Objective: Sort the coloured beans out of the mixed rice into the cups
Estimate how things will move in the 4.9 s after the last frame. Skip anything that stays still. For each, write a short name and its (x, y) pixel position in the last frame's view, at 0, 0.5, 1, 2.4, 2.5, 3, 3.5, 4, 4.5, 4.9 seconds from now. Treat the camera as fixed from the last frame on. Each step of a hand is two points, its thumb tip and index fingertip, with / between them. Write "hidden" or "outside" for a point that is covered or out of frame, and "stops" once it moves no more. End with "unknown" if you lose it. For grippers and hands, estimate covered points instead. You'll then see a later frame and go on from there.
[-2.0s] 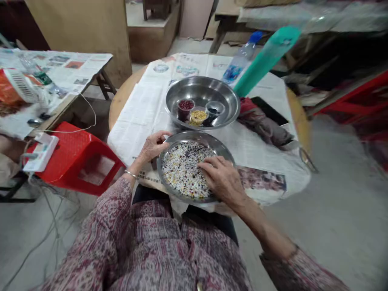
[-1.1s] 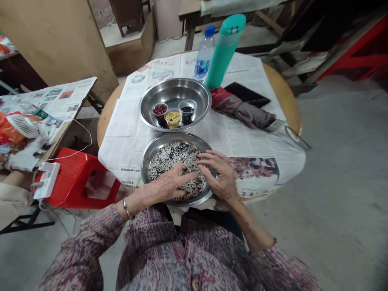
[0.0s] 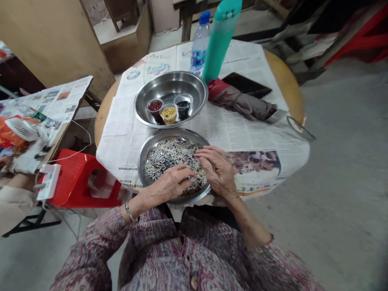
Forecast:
left hand: (189, 178)/(196, 178) (197, 171)/(202, 161) (175, 162)/(172, 162) (185, 187)/(186, 186) (181, 189)/(187, 192) (178, 170)/(176, 150) (186, 170)/(191, 171) (195, 179)/(204, 178) (168, 154)/(169, 153) (181, 177)/(182, 163)
right hand: (201, 158)/(193, 157) (208, 156)/(194, 152) stops

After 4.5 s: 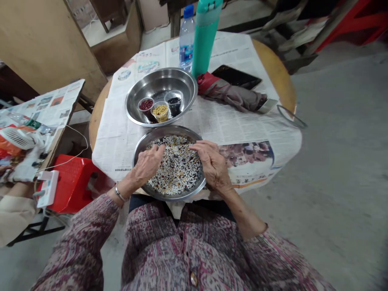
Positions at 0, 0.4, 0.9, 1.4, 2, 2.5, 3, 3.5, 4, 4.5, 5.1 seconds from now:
left hand: (162, 153)/(163, 152) (176, 175)/(176, 161) (186, 157)/(189, 148) (184, 168)/(187, 170) (194, 168)/(194, 156) (154, 167)/(161, 169) (179, 176)/(184, 176) (156, 157)/(158, 157) (168, 180)/(168, 175) (179, 161)/(183, 158) (182, 184)/(188, 186)

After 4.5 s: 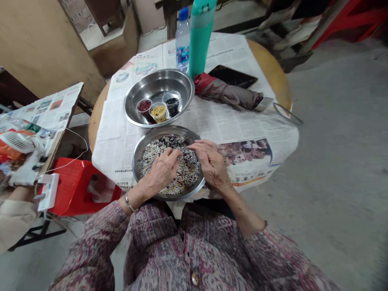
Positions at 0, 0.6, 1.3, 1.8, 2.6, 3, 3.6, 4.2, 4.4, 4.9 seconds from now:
left hand: (179, 161)/(183, 157) (182, 183)/(188, 186) (193, 171)/(191, 151) (169, 177)/(172, 179) (177, 168)/(183, 166) (165, 160)/(159, 152) (179, 170)/(190, 166) (160, 153)/(162, 147) (176, 156)/(170, 141) (174, 174)/(177, 174)

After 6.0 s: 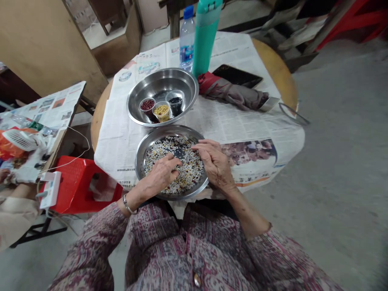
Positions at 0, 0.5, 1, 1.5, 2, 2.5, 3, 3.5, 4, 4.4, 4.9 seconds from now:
left hand: (175, 170)/(181, 168) (184, 182)/(189, 183) (177, 179)/(186, 166) (164, 173)/(167, 175) (158, 162)/(163, 154) (177, 187)/(183, 177) (154, 157)/(163, 155) (173, 165)/(182, 167) (166, 186)/(166, 164) (178, 167)/(187, 165) (186, 188)/(196, 178)

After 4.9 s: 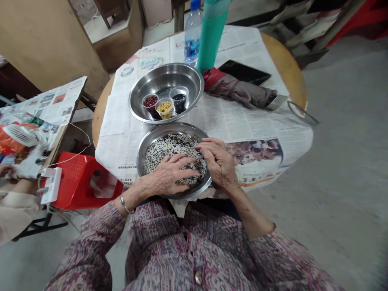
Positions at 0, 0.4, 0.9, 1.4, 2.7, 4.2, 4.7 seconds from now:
mixed rice and coloured beans: (176, 162) (177, 163) (177, 163) (173, 163) (171, 166) stops
left hand: (187, 187)/(198, 176) (171, 154)/(181, 155) (195, 157)/(191, 138) (179, 168)/(180, 169) (145, 149)/(149, 141) stops
right hand: (203, 148)/(193, 149) (203, 149)/(192, 149) (209, 149)/(197, 136) (211, 148)/(198, 136) (192, 156)/(190, 150) (174, 175)/(169, 166) (159, 166)/(153, 162)

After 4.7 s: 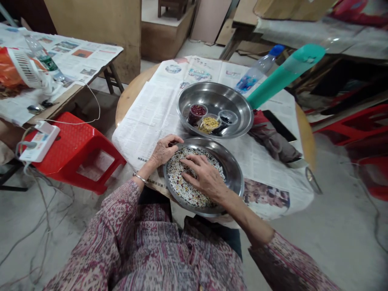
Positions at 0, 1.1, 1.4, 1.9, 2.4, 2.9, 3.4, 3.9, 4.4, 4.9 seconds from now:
right hand: (184, 171)/(178, 164) (194, 169)/(187, 169) (174, 173)/(170, 171) (205, 177)/(200, 167) (200, 182)/(197, 186) (196, 189)/(190, 192) (197, 169)/(191, 167) (199, 188)/(193, 190) (203, 180)/(198, 169) (194, 171)/(189, 172)

